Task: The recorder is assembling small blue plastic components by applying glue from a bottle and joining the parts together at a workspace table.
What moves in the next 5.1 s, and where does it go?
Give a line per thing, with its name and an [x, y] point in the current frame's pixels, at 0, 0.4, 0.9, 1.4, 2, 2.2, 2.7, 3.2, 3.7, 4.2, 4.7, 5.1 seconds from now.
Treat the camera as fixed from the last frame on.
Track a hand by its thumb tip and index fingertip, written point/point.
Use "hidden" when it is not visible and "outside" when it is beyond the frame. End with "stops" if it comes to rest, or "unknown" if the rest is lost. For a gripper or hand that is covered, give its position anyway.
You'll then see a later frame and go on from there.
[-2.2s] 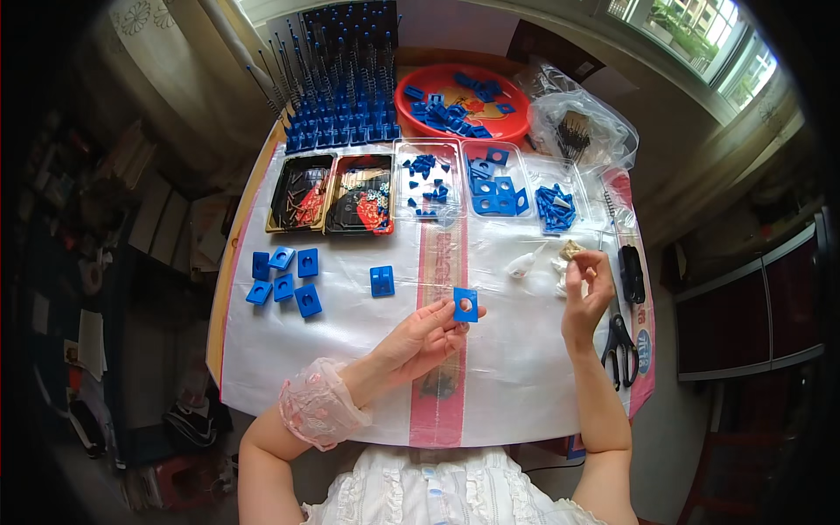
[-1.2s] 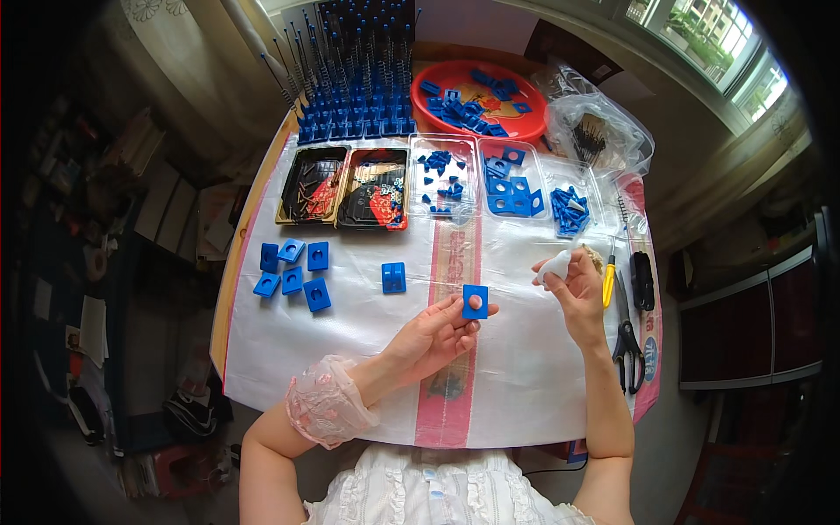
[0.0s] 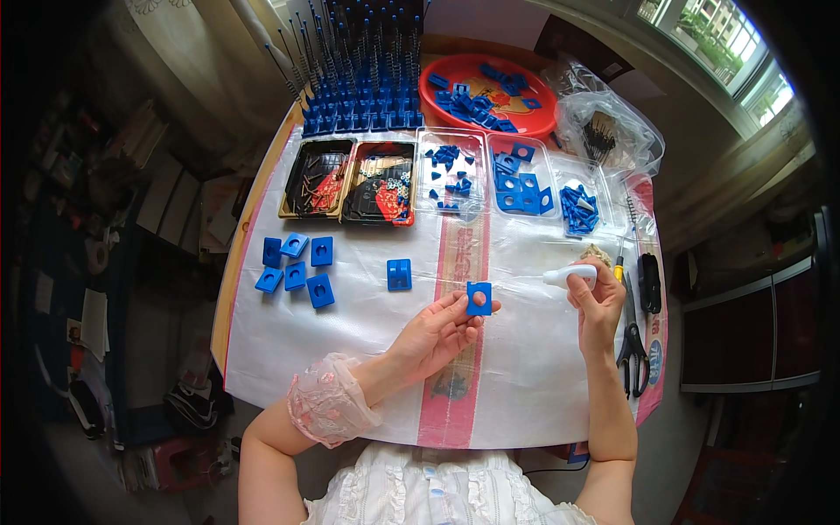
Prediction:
blue plastic plate with round hole: [479, 298] [479, 300] [480, 300] [475, 294] [472, 291] [472, 291] [464, 282] [457, 275] [457, 275] [461, 278] [462, 278] [456, 275]
left hand: [464, 293]/[481, 294] [465, 295]/[482, 297] [466, 296]/[482, 296] [459, 290]/[476, 293] [456, 288]/[470, 291] [457, 288]/[471, 292] [447, 279]/[464, 284] [441, 274]/[460, 276] [441, 274]/[459, 276] [446, 278]/[464, 277] [448, 279]/[466, 278] [441, 273]/[460, 276]

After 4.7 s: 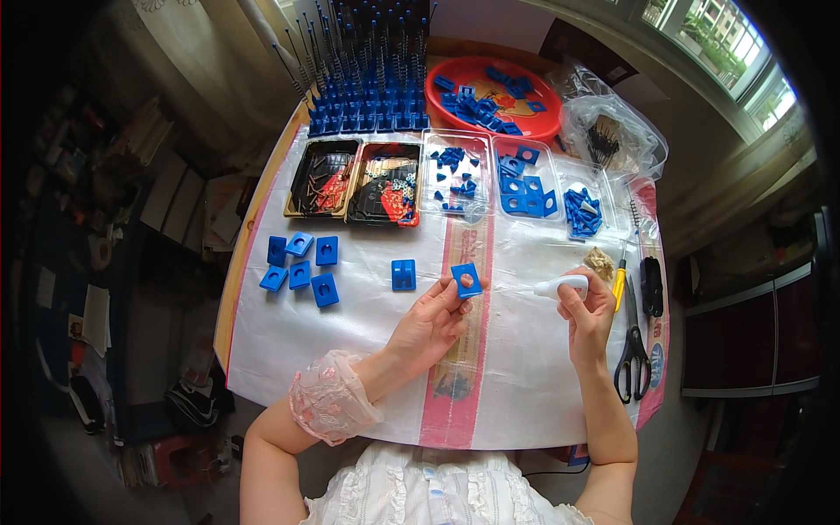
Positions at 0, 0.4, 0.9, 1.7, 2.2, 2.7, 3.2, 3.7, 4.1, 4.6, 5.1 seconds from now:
blue plastic plate with round hole: [466, 280] [460, 276] [460, 276] [454, 271] [455, 272] [459, 276] [462, 278] [462, 280] [466, 283] [463, 281] [490, 312]
small white glue bottle: [563, 286] [574, 280] [573, 282] [581, 271] [576, 270] [571, 269] [561, 274] stops
left hand: [452, 280]/[470, 279] [445, 274]/[464, 277] [444, 274]/[463, 277] [439, 270]/[455, 273] [440, 270]/[455, 275] [443, 276]/[465, 276] [446, 277]/[466, 277] [446, 277]/[465, 280] [451, 282]/[470, 284] [448, 280]/[467, 282] [468, 308]/[492, 313]
right hand: [563, 284]/[564, 281] [574, 278]/[575, 278] [571, 279]/[572, 279] [595, 265]/[586, 258] [576, 272]/[581, 256] [555, 272]/[573, 263] [545, 282]/[562, 269] [543, 283]/[556, 271] [542, 282]/[558, 262] [538, 314]/[562, 309] [486, 344]/[493, 286]

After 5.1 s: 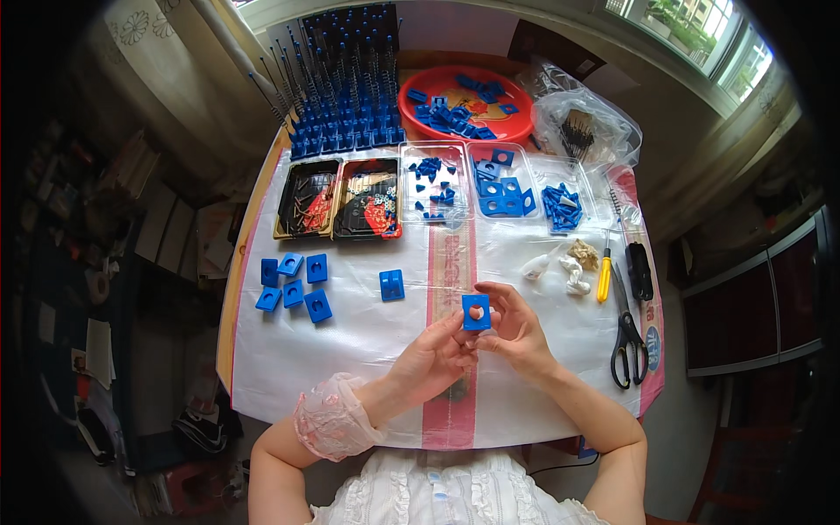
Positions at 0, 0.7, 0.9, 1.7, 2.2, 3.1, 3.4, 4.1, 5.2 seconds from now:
blue plastic plate with round hole: [476, 312] [484, 319] [485, 318] [491, 323] [488, 336] [497, 317] [493, 311] [481, 320] [486, 313]
blue slotted plastic block: [391, 285] [391, 285] [391, 285] [391, 285] [391, 285] [391, 285] [391, 285] [392, 282] [435, 283]
left hand: [455, 310]/[480, 313] [465, 318]/[485, 316] [467, 318]/[491, 318] [469, 317]/[497, 324] [481, 331]/[502, 330] [464, 318]/[498, 348] [445, 323]/[430, 324] [401, 279]/[378, 277] [421, 278]/[446, 269]
right hand: [475, 343]/[478, 286] [478, 343]/[476, 301] [479, 344]/[478, 299] [490, 344]/[492, 304] [491, 353]/[491, 318] [493, 338]/[498, 300] [487, 333]/[497, 297] [482, 337]/[484, 304] [483, 331]/[489, 298]

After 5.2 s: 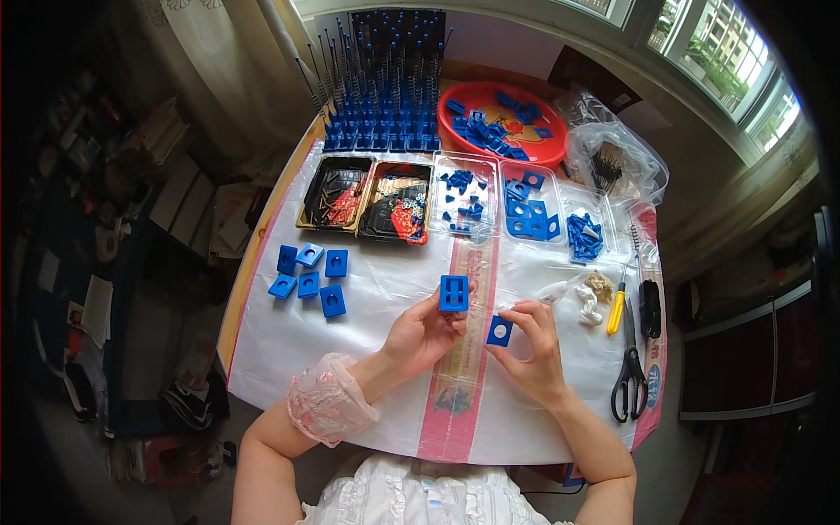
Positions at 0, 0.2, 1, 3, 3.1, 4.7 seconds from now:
blue plastic plate with round hole: [500, 331] [498, 331] [507, 331] [499, 348] stops
blue slotted plastic block: [454, 294] [456, 292] [472, 308] [491, 347] stops
left hand: [441, 288]/[467, 282] [440, 289]/[465, 282] [458, 299]/[474, 291] [483, 337]/[504, 336] stops

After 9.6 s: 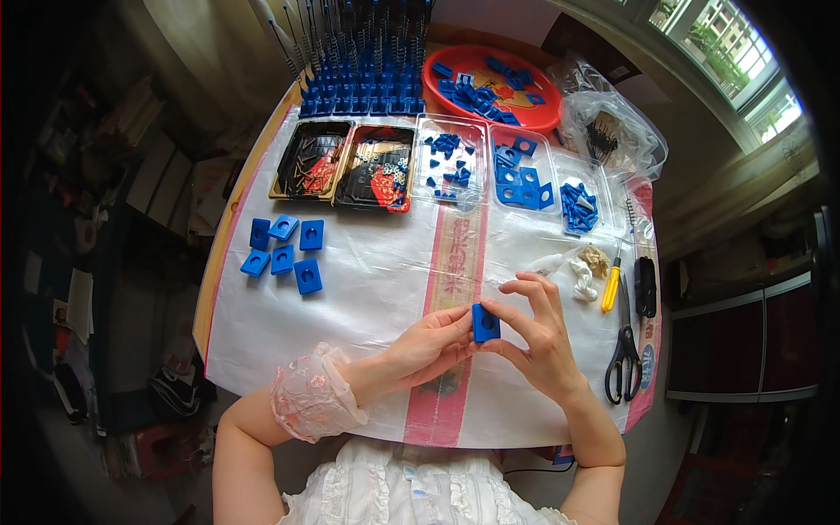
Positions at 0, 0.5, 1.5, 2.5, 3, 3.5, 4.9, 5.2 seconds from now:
blue plastic plate with round hole: [487, 323] [486, 322] [488, 324] [486, 324] [480, 311] [464, 286] [482, 310] [485, 315]
blue slotted plastic block: [479, 323] [478, 322] [478, 324] [478, 324] [475, 314] [464, 293] [476, 313] [477, 315]
left hand: [470, 313]/[491, 312] [470, 312]/[493, 310] [472, 314]/[493, 312] [471, 313]/[492, 314] [468, 304]/[492, 300] [445, 283]/[465, 286] [467, 300]/[484, 296] [469, 303]/[486, 299]
right hand: [488, 347]/[487, 305] [488, 348]/[487, 304] [488, 351]/[487, 305] [487, 350]/[489, 307] [491, 348]/[510, 285] [522, 310]/[523, 302] [493, 331]/[496, 303] [489, 335]/[494, 300]

